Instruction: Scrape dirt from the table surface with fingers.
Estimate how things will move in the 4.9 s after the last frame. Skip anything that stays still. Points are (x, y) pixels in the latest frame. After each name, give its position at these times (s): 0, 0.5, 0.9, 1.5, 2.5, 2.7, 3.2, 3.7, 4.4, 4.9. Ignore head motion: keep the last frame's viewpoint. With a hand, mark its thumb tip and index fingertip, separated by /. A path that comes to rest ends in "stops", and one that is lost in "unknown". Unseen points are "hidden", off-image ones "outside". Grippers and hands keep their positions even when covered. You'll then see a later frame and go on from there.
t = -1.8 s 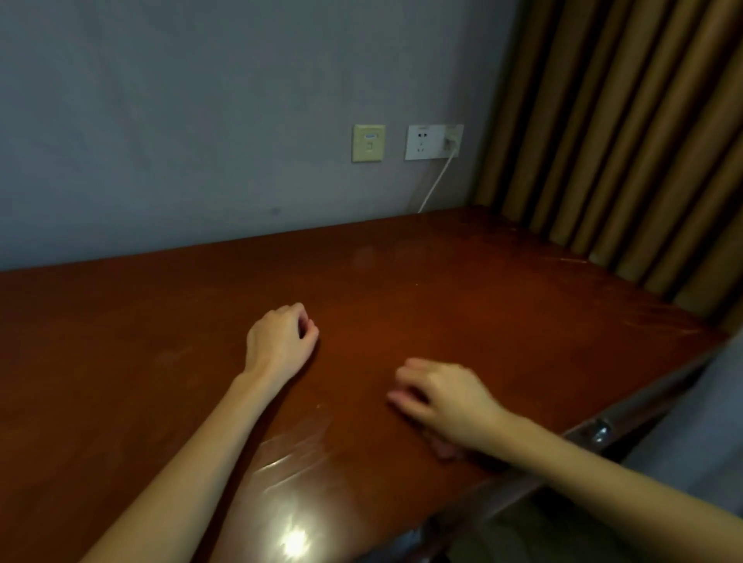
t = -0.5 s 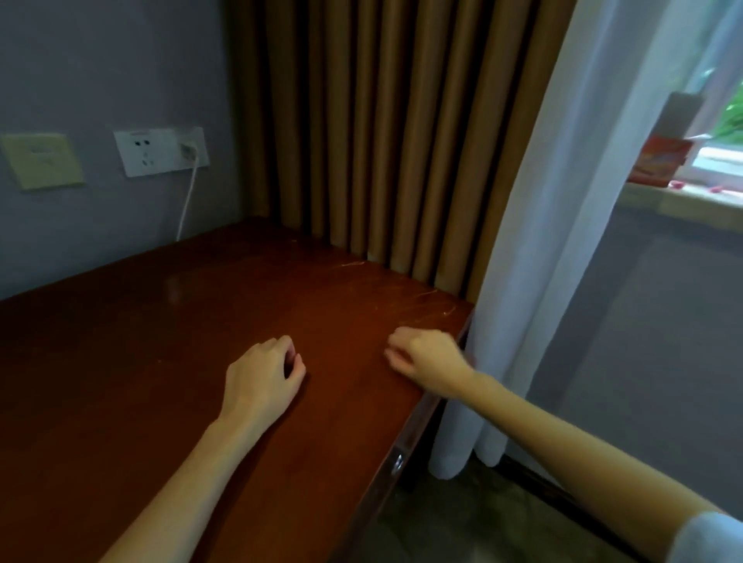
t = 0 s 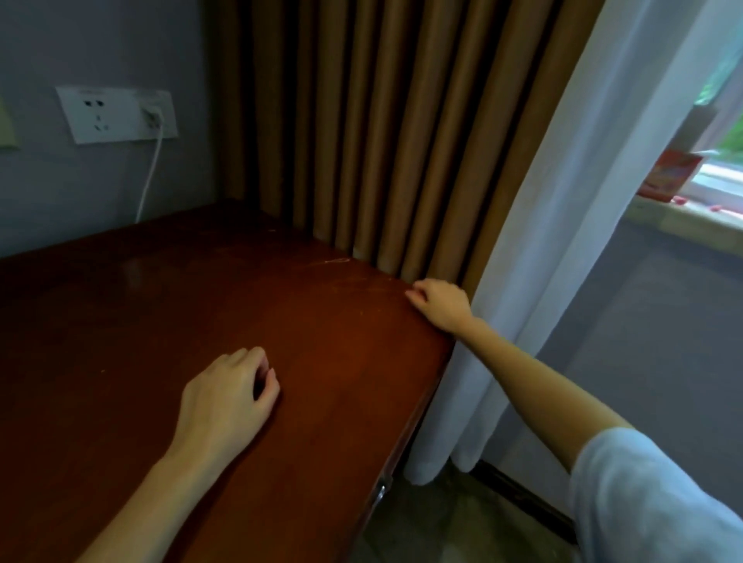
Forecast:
small pinkish-brown wiping cloth: hidden (370, 393) (359, 402) (341, 416) (316, 299) (338, 273) (265, 340) (245, 307) (220, 283) (203, 268)
left hand: (275, 370)/(269, 379) (257, 365)/(250, 376) (256, 365)/(251, 374) (215, 345)/(207, 355) (181, 319)/(174, 333) (182, 319)/(175, 333) (118, 308)/(111, 324) (121, 306)/(115, 321) (112, 305)/(111, 320) (37, 310)/(35, 328)
right hand: (406, 292)/(418, 305) (270, 407)/(287, 412) (409, 276)/(420, 291) (273, 371)/(286, 378) (277, 271)/(286, 278) (327, 244)/(330, 256) (209, 315)/(221, 315) (205, 276)/(212, 280) (242, 225)/(248, 237) (160, 245)/(171, 249)

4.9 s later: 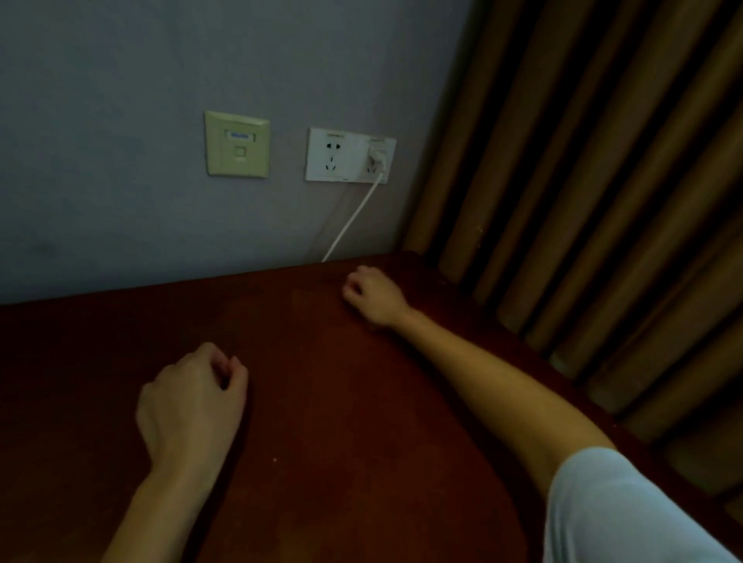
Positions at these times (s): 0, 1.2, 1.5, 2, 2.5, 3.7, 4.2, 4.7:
small pinkish-brown wiping cloth: (375, 326) hidden hidden hidden hidden hidden hidden outside
left hand: (237, 355)/(230, 375) (249, 356)/(240, 375) (252, 352)/(243, 371) (254, 359)/(245, 377) (254, 354)/(247, 373) (386, 427)/(372, 446) (420, 511)/(407, 532) (420, 516)/(409, 531)
right hand: (344, 292)/(351, 298) (313, 260)/(323, 267) (411, 255)/(415, 263) (332, 278)/(341, 286) (406, 253)/(410, 254) (637, 451)/(639, 465) outside (671, 489)/(689, 512)

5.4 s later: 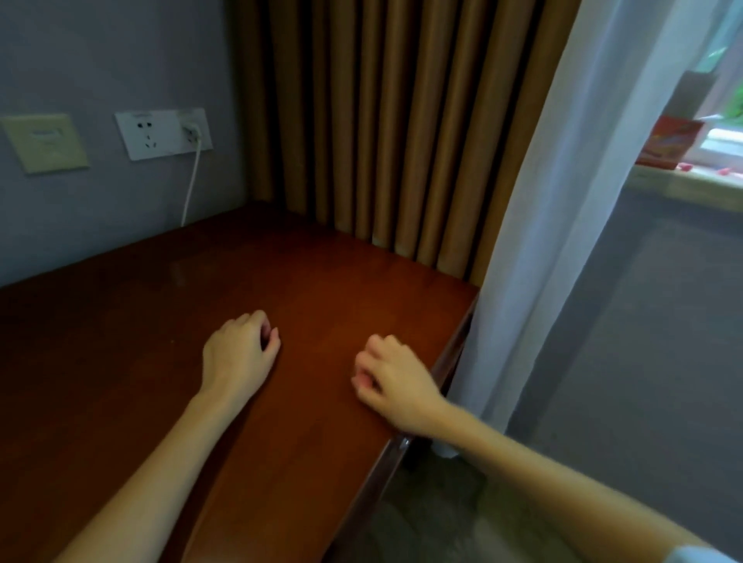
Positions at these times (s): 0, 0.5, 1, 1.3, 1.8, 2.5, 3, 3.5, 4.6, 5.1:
left hand: (275, 327)/(268, 338) (205, 381)/(195, 395) (160, 413)/(147, 428) (75, 444)/(60, 463) (68, 446)/(57, 467) outside outside outside outside outside
right hand: (354, 378)/(363, 381) (396, 323)/(406, 330) (260, 432)/(272, 429) (323, 319)/(334, 318) (177, 434)/(197, 425) outside/(87, 548) (177, 303)/(193, 301) (160, 365)/(182, 368) (45, 466)/(79, 453) (310, 322)/(319, 329)

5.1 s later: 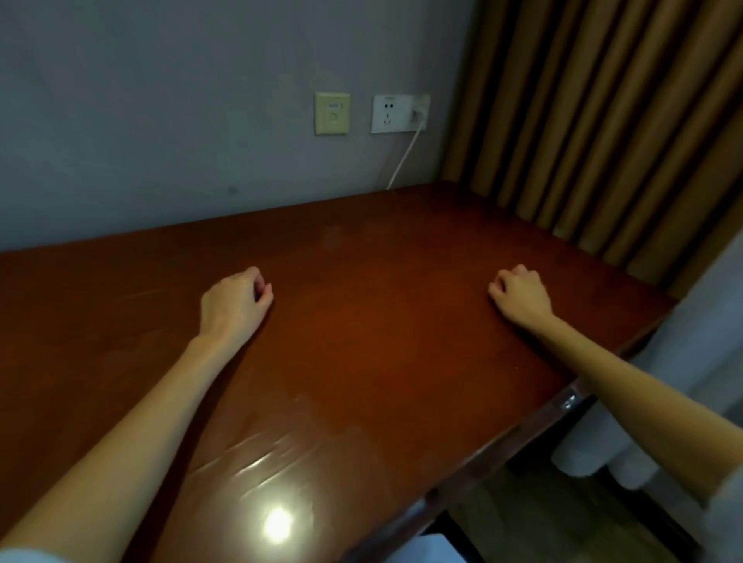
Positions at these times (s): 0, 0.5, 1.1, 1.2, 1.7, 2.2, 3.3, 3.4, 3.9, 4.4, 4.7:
small pinkish-brown wiping cloth: hidden hidden (393, 503) (325, 417) (302, 510) hidden hidden hidden hidden hidden hidden
left hand: (270, 282)/(262, 290) (275, 312)/(267, 321) (268, 324)/(259, 336) (237, 347)/(225, 360) (100, 431)/(81, 455) (97, 432)/(78, 458) outside (3, 373)/outside outside outside outside
right hand: (494, 281)/(499, 290) (445, 382)/(448, 382) outside/(264, 546) (271, 504)/(282, 483) outside (243, 288)/(253, 285) (88, 410)/(110, 402) (172, 287)/(185, 287) (32, 430)/(46, 416) (24, 325)/(45, 317) (137, 296)/(161, 298)

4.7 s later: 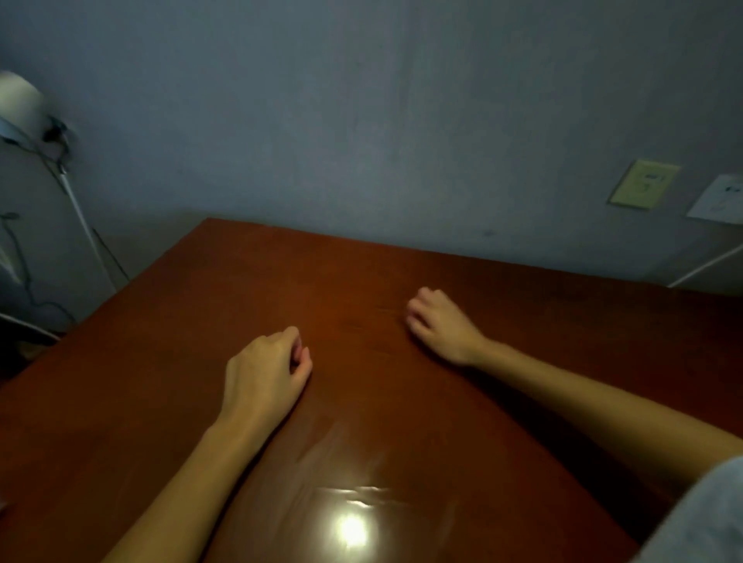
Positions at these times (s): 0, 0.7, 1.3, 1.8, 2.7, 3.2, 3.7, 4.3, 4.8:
left hand: (307, 348)/(297, 358) (305, 355)/(294, 360) (301, 346)/(293, 349) (168, 312)/(156, 323) (173, 317)/(163, 323) (161, 301)/(160, 307) (133, 342)/(127, 345) (29, 409)/(14, 430) (97, 430)/(84, 438)
right hand: (407, 318)/(414, 322) (369, 286)/(379, 291) (249, 280)/(263, 280) (338, 235)/(350, 235) (212, 215)/(227, 212) (246, 237)/(259, 237) (139, 311)/(167, 308) (70, 339)/(93, 329) (228, 295)/(241, 285)

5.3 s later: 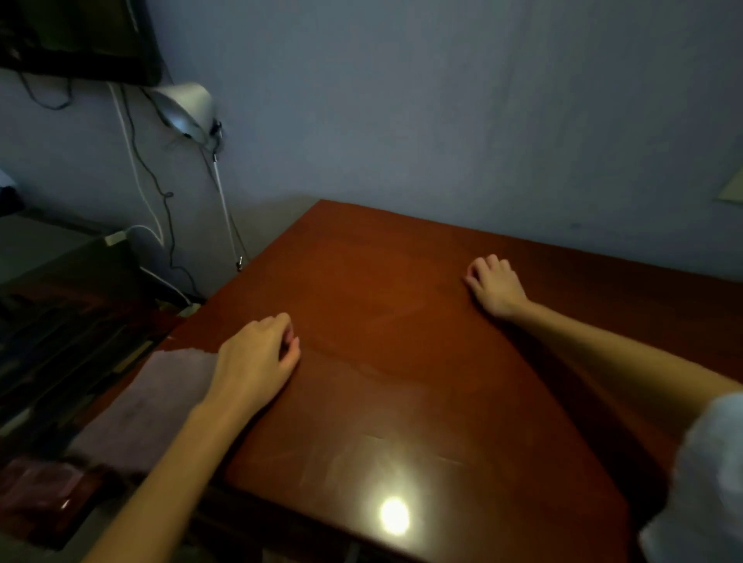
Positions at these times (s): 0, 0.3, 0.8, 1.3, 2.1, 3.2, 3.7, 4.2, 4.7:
small pinkish-brown wiping cloth: hidden hidden hidden hidden (518, 282) (536, 301) (529, 305) (519, 303) (456, 307)
left hand: (298, 335)/(291, 340) (315, 339)/(308, 345) (313, 341)/(306, 346) (316, 343)/(309, 349) (447, 312)/(439, 315) (441, 317)/(433, 317) stops
right hand: (467, 273)/(472, 273) (351, 304)/(357, 296) (435, 290)/(442, 287) (503, 331)/(507, 334) (517, 277)/(517, 281) (504, 285)/(503, 283) (495, 289)/(495, 286) (486, 288)/(487, 285) (422, 293)/(424, 293)

